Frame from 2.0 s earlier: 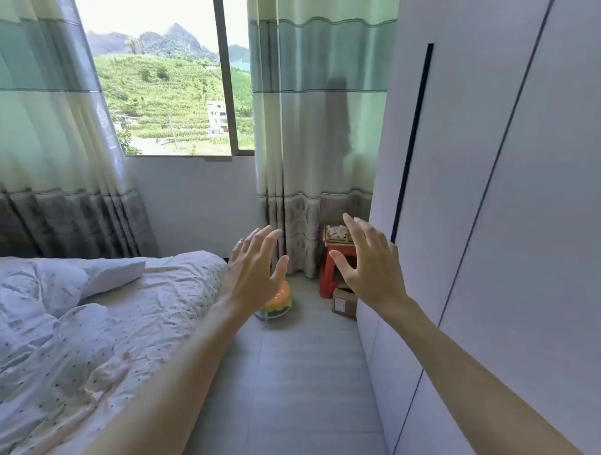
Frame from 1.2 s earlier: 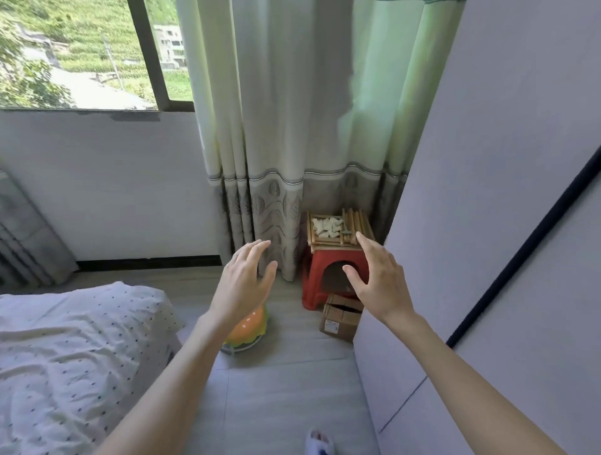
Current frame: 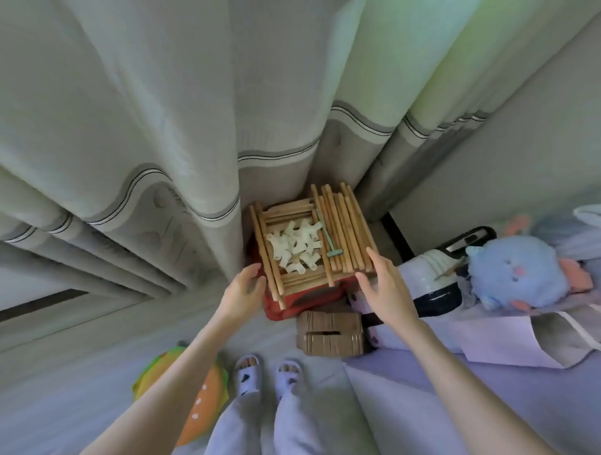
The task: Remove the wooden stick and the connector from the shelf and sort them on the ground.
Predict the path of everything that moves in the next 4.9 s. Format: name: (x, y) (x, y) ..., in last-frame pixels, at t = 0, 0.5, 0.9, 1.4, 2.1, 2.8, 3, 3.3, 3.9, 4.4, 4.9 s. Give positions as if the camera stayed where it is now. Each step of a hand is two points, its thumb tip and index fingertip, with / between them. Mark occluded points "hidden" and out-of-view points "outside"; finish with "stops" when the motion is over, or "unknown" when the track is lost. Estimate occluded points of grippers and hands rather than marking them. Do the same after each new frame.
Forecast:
stack of slatted wooden shelves: (310, 247) (310, 246) (309, 246) (298, 253) (291, 318) outside outside outside outside outside outside
bundle of wooden sticks: (345, 228) (345, 229) (344, 231) (335, 239) (340, 334) outside outside outside outside outside outside
small teal mallet: (328, 237) (327, 237) (327, 241) (318, 247) (312, 325) outside outside outside outside outside outside
bunch of white plastic connectors: (295, 246) (295, 247) (293, 251) (281, 255) (269, 305) (287, 452) outside outside outside outside outside
pair of white plastic connectors: hidden (304, 265) (303, 271) (289, 277) (257, 335) outside outside outside outside outside outside
single wooden stick: (322, 249) (323, 245) (322, 249) (313, 257) (296, 334) outside outside outside outside outside outside
left hand: (261, 277)/(258, 263) (266, 257)/(263, 257) (263, 246)/(273, 247) (254, 250)/(265, 246) (233, 277)/(242, 285) (273, 406)/(279, 422) outside outside outside outside outside
right hand: (357, 273)/(365, 246) (370, 230)/(368, 234) (362, 222)/(365, 233) (356, 235)/(357, 245) (366, 344)/(357, 347) outside outside outside outside outside outside

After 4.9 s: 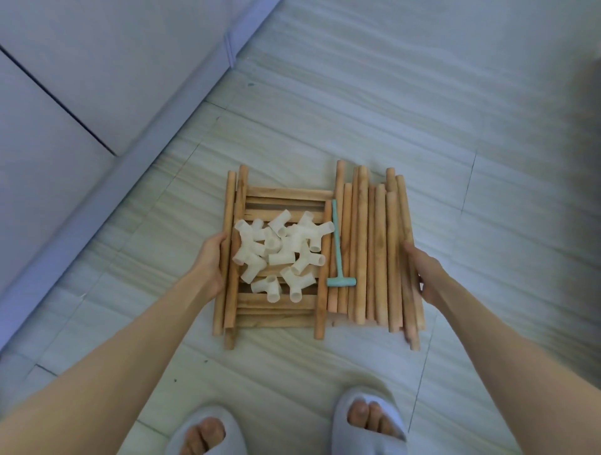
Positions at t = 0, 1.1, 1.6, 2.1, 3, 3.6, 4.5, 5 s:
bundle of wooden sticks: (371, 249) (373, 229) stops
small teal mallet: (338, 250) (334, 222) stops
bunch of white plastic connectors: (280, 253) (296, 243) (291, 242) (290, 237) (164, 218) (178, 194) stops
white plastic connector: hidden hidden hidden (265, 318) (271, 408) (271, 408) (200, 276) (180, 232)
white plastic connector: hidden hidden hidden (294, 329) (276, 362) (285, 367) (218, 261) (186, 208)
left hand: (230, 234)/(247, 241) (295, 264)/(281, 209) (294, 260)/(284, 218) (277, 235)/(278, 220) (125, 212)/(133, 204) (269, 346)/(266, 329) (212, 275)/(198, 257) (176, 232)/(151, 223)
right hand: (401, 241)/(397, 255) (314, 254)/(314, 205) (296, 262)/(291, 212) (293, 252)/(287, 225) (179, 203)/(195, 203) (291, 373)/(284, 338) (221, 255)/(232, 266) (198, 209)/(215, 202)

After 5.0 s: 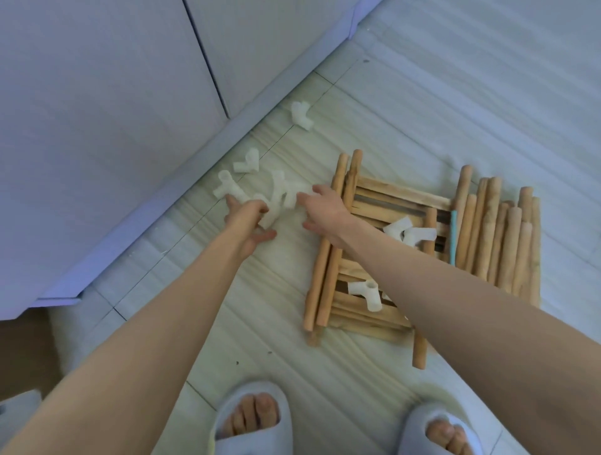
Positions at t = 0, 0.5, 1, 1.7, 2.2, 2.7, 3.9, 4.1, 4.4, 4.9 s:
small teal mallet: (453, 242) (453, 242) (453, 242) (453, 242) (453, 242) (453, 242) (373, 232) (229, 191) (227, 183) (260, 168)
bunch of white plastic connectors: (263, 174) (263, 174) (263, 174) (263, 174) (263, 174) (288, 144) (303, 140) stops
pair of white plastic connectors: (409, 232) (409, 232) (399, 232) (412, 213) (285, 222) (305, 177) hidden hidden hidden hidden
pair of white plastic connectors: (367, 294) (367, 294) (402, 297) (391, 277) (232, 208) (261, 166) hidden hidden hidden hidden
single wooden stick: (424, 288) (424, 288) (424, 288) (424, 288) (424, 288) (424, 288) (376, 292) (372, 293) (371, 290) (387, 275)
left hand: (266, 212)/(238, 194) (304, 207)/(296, 182) (415, 327)/(394, 288) (394, 284)/(391, 260) (232, 205)/(228, 203) (265, 171)/(268, 155) (337, 231)/(344, 221) (236, 238)/(234, 218) (245, 218)/(229, 195) (277, 190)/(282, 170)
right hand: (298, 194)/(311, 188) (403, 195)/(395, 185) (396, 251)/(382, 220) (410, 211)/(406, 189) (283, 205)/(287, 202) (319, 169)/(324, 161) (397, 223)/(393, 212) (341, 251)/(338, 220) (361, 251)/(349, 211) (392, 233)/(396, 209)

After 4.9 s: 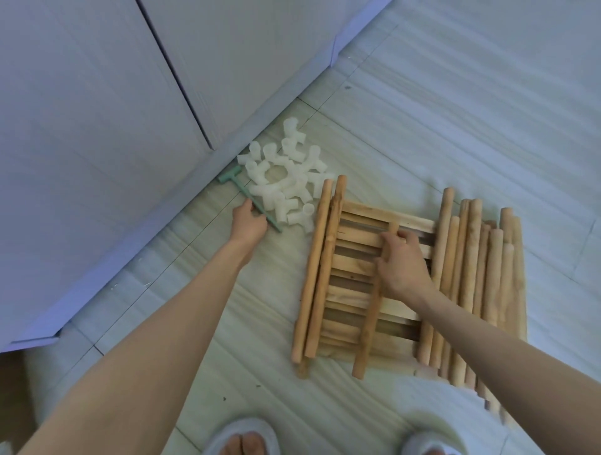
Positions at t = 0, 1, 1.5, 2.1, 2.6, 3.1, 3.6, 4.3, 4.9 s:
bundle of wooden sticks: (474, 291) (479, 299) (467, 299) (384, 230) (235, 196) (271, 226) (254, 219) (219, 218) (189, 284)
small teal mallet: (246, 193) (220, 197) stops
single wooden stick: (376, 300) (417, 315) (424, 311) (345, 243) (209, 249) (225, 266) (211, 252) (182, 255) (152, 303)
left hand: (262, 216)/(267, 196) (452, 286)/(423, 263) (460, 278)/(436, 271) (378, 220)/(380, 216) (236, 240)/(220, 191) (253, 270)/(252, 224) (245, 258)/(242, 219) (216, 244)/(222, 210) (188, 259)/(191, 250)
right hand: (378, 257)/(381, 233) (497, 291)/(509, 288) (467, 290)/(461, 280) (379, 246)/(383, 202) (243, 251)/(253, 195) (260, 282)/(261, 252) (234, 274)/(247, 232) (203, 272)/(217, 229) (198, 271)/(199, 267)

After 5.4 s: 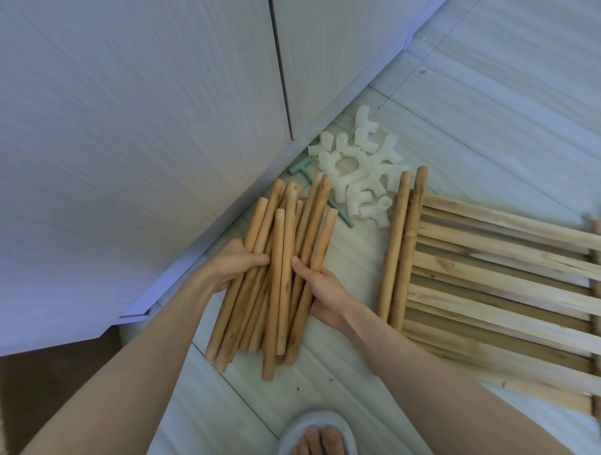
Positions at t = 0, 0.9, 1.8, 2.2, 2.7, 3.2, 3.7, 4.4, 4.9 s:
bundle of wooden sticks: (272, 277) (274, 272) (267, 285) (262, 283) (267, 288) (258, 282) (256, 279) (269, 289) (279, 285)
single wooden stick: (236, 279) (223, 281) (230, 300) (229, 297) (231, 304) (229, 299) (225, 294) hidden hidden
left hand: (272, 260)/(273, 255) (258, 260)/(255, 244) (280, 260)/(265, 251) (273, 267)/(246, 243) (276, 273)/(243, 248) (265, 271)/(240, 246) (268, 266)/(231, 241) (281, 271)/(271, 251) (318, 305)/(309, 266)
right hand: (289, 259)/(283, 266) (310, 250)/(310, 255) (291, 267)/(290, 262) (319, 266)/(322, 252) (307, 266)/(310, 259) (297, 271)/(302, 256) (286, 247)/(309, 244) (326, 276)/(325, 271) (334, 300)/(331, 296)

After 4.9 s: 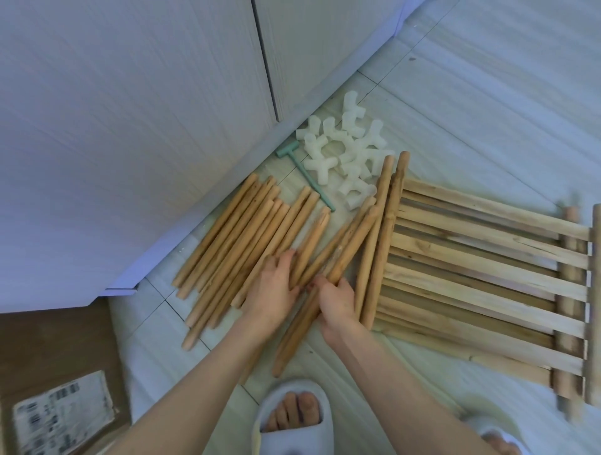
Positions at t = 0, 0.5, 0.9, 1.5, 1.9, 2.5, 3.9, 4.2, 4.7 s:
left hand: (301, 282)/(293, 245) (281, 294)/(291, 261) (285, 312)/(304, 287) (263, 301)/(261, 268) (216, 284)/(204, 258) (197, 280)/(166, 271) (243, 345)/(245, 333) (255, 333)/(255, 314) (255, 289)/(243, 260)
right hand: (315, 278)/(313, 275) (308, 304)/(301, 292) (329, 284)/(321, 279) (321, 265)/(336, 260) (309, 245)/(323, 217) (304, 277)/(321, 247) (328, 218)/(338, 200) (323, 251)/(335, 228) (306, 276)/(335, 248)

